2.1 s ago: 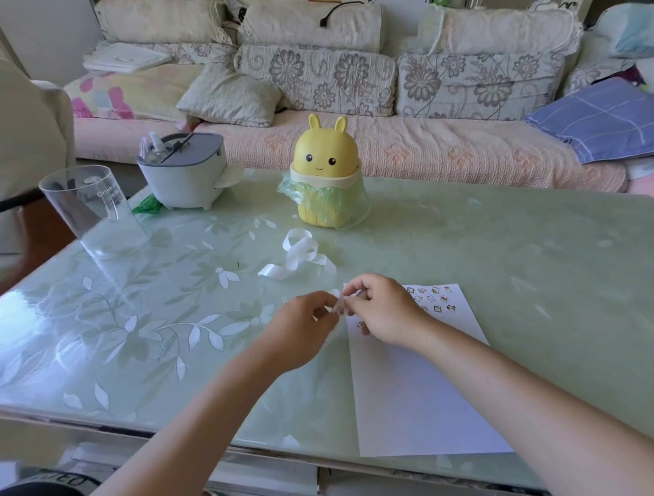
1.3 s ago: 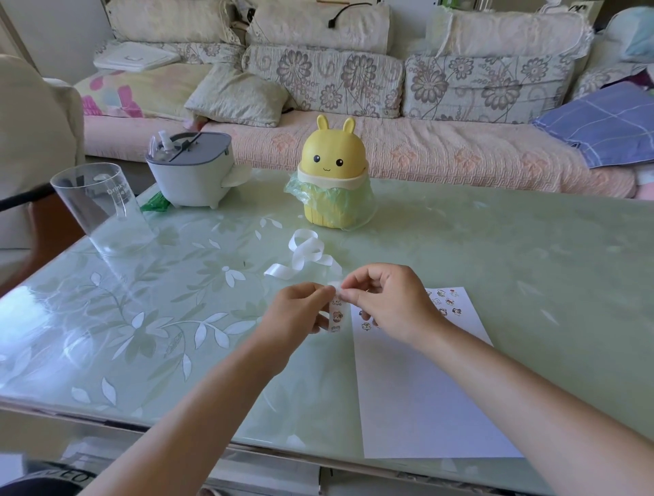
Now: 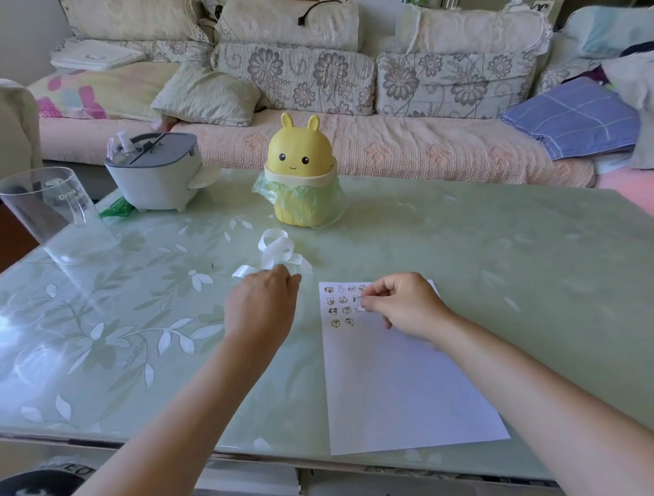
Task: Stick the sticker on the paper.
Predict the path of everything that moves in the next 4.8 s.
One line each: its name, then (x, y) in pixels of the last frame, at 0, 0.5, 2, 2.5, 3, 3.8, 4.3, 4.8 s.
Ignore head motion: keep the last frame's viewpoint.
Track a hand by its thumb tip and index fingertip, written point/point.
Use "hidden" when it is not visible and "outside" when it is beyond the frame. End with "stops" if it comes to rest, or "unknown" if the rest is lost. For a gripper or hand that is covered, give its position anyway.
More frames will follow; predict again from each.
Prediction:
small cartoon sticker: (361, 305) (367, 318) (364, 318) (362, 321) (362, 321) hidden hidden hidden
left hand: (293, 272)/(279, 292) (346, 337)/(359, 328) (356, 336)/(364, 313) (362, 340)/(369, 327) (351, 328)/(359, 324) (295, 281)/(297, 289) (293, 277)/(303, 286) (289, 278)/(299, 285)
right hand: (363, 300)/(364, 302) (370, 314)/(370, 321) (386, 340)/(361, 311) (387, 340)/(363, 311) (379, 329)/(364, 328) (310, 286)/(307, 278) (304, 278)/(303, 268) (299, 284)/(296, 275)

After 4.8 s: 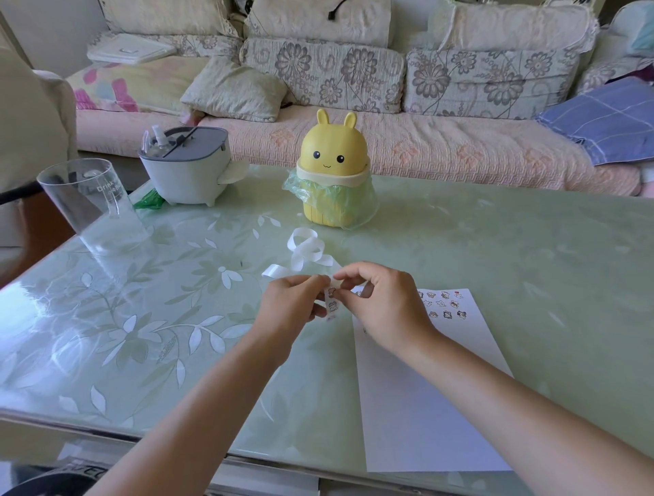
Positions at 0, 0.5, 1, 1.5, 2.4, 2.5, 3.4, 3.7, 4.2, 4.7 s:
small cartoon sticker: (332, 292) (329, 299) (372, 290) (411, 318) (405, 329) stops
left hand: (325, 282)/(335, 290) (323, 290)/(330, 300) (323, 280)/(314, 307) (384, 303)/(394, 300) (381, 333)/(403, 331) (380, 334)/(406, 330) (396, 352)/(392, 330) (380, 328)/(358, 328) (415, 332)/(404, 293) (392, 336)/(382, 292)
right hand: (334, 288)/(332, 279) (335, 291)/(331, 294) (378, 288)/(376, 290) (415, 319)/(418, 319) (418, 326)/(412, 320) (416, 323)/(417, 313) (416, 367)/(406, 311) (413, 336)/(410, 296) (419, 322)/(433, 287) (389, 336)/(390, 293)

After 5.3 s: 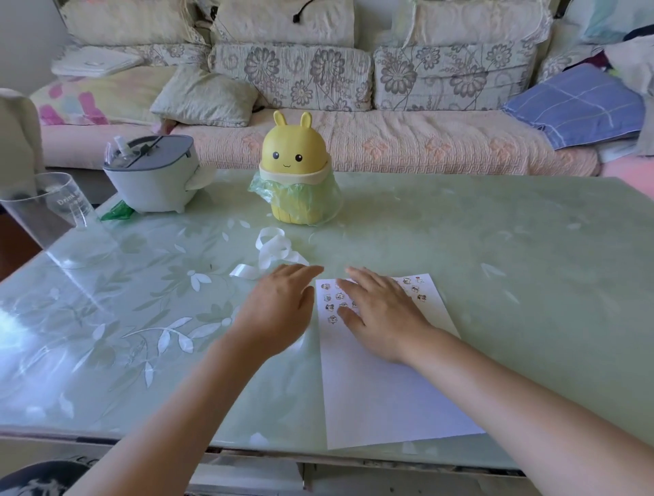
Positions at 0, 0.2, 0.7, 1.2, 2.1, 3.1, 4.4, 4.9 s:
small cartoon sticker: hidden hidden hidden hidden (355, 289) (381, 300) (382, 311) (385, 311)
left hand: (306, 284)/(321, 268) (274, 292)/(288, 290) (290, 321)/(298, 318) (308, 306)/(312, 285) (350, 280)/(358, 291) (342, 275)/(341, 268) (359, 325)/(379, 311) (383, 335)/(381, 310)
right hand: (341, 303)/(339, 276) (319, 313)/(312, 312) (308, 309)/(301, 312) (317, 278)/(319, 271) (362, 290)/(356, 283) (385, 300)/(385, 306) (385, 305)/(395, 293) (398, 322)/(388, 317)

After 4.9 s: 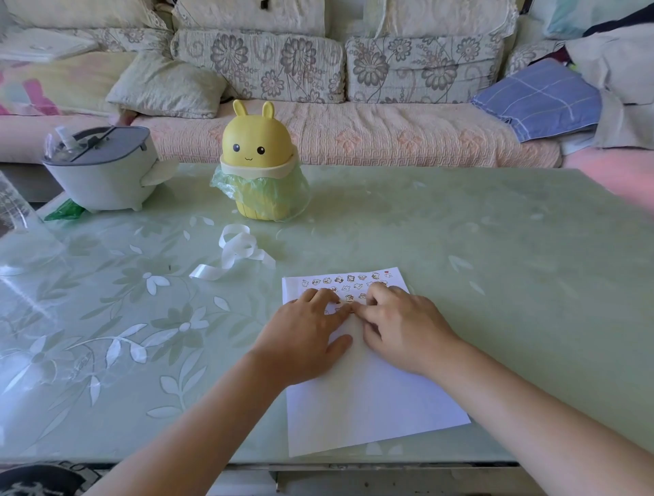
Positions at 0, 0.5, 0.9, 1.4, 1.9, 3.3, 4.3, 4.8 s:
small cartoon sticker: hidden hidden hidden hidden hidden (268, 297) (359, 291) (364, 307)
left hand: (350, 334)/(349, 307) (343, 328)/(344, 321) (278, 293)/(299, 285) (258, 304)/(248, 292) (270, 334)/(258, 311) (264, 284)/(273, 295) (301, 274)/(284, 287) (347, 327)/(364, 313)
right hand: (365, 319)/(357, 314) (362, 320)/(348, 310) (344, 301)/(331, 305) (295, 305)/(299, 317) (279, 317)/(273, 313) (275, 294)/(267, 286) (363, 289)/(363, 291) (368, 302)/(370, 308)

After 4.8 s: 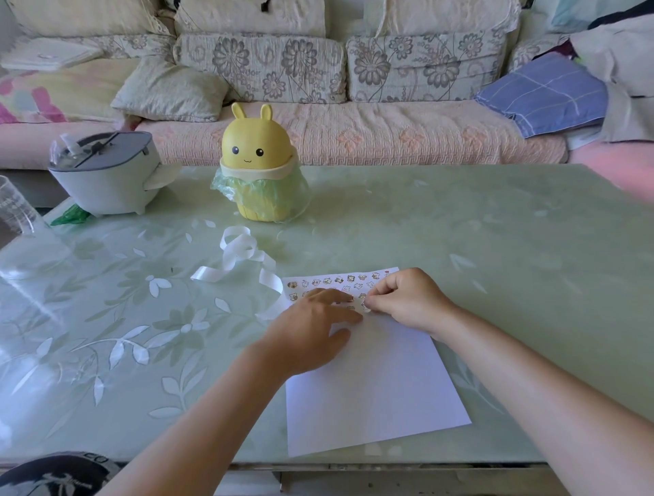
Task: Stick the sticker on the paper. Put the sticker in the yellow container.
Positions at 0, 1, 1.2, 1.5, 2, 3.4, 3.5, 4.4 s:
white sticker backing strip: (241, 257) (241, 257) (241, 257) (241, 257) (241, 257) (241, 257) (241, 257) (222, 246)
left hand: (346, 328)/(364, 313) (366, 326)/(366, 296) (363, 324)/(368, 305) (354, 322)/(362, 308) (348, 325)/(353, 283) (313, 281)/(310, 254) (287, 270)/(282, 241) (218, 268)/(226, 215)
right hand: (368, 302)/(370, 308) (373, 303)/(375, 296) (374, 323)/(366, 301) (379, 329)/(372, 314) (343, 327)/(351, 282) (334, 281)/(335, 249) (314, 281)/(305, 247) (241, 247)/(243, 251)

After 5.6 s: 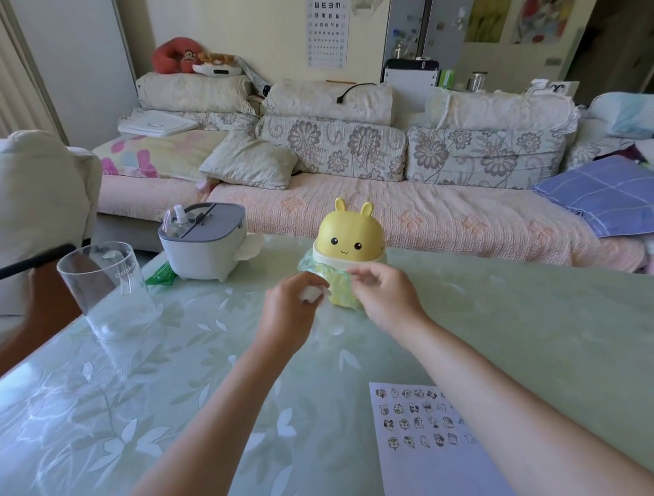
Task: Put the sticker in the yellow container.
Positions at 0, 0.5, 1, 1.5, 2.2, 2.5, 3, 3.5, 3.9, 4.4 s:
white sticker backing strip: (312, 294) (322, 254) (329, 252) (332, 252) (347, 231) (332, 237) (333, 234) (349, 254) hidden hidden
yellow bunny container lid: (349, 235) (344, 226) (348, 221) (345, 206) stops
left hand: (320, 295)/(327, 287) (325, 251)/(334, 247) (333, 246)/(338, 240) (334, 239)/(338, 228) (335, 244)/(336, 222) (321, 232)/(331, 216) (341, 235)/(329, 221) (337, 257)/(341, 249) (341, 259)/(345, 249) (335, 256)/(324, 230)
right hand: (355, 283)/(346, 273) (356, 215)/(362, 193) (352, 235)/(365, 207) (339, 229)/(326, 232) (363, 224)/(355, 220) (341, 242)/(335, 242) (342, 240)/(337, 237) (356, 238)/(346, 229) (343, 249)/(347, 268) (334, 247)/(338, 248)

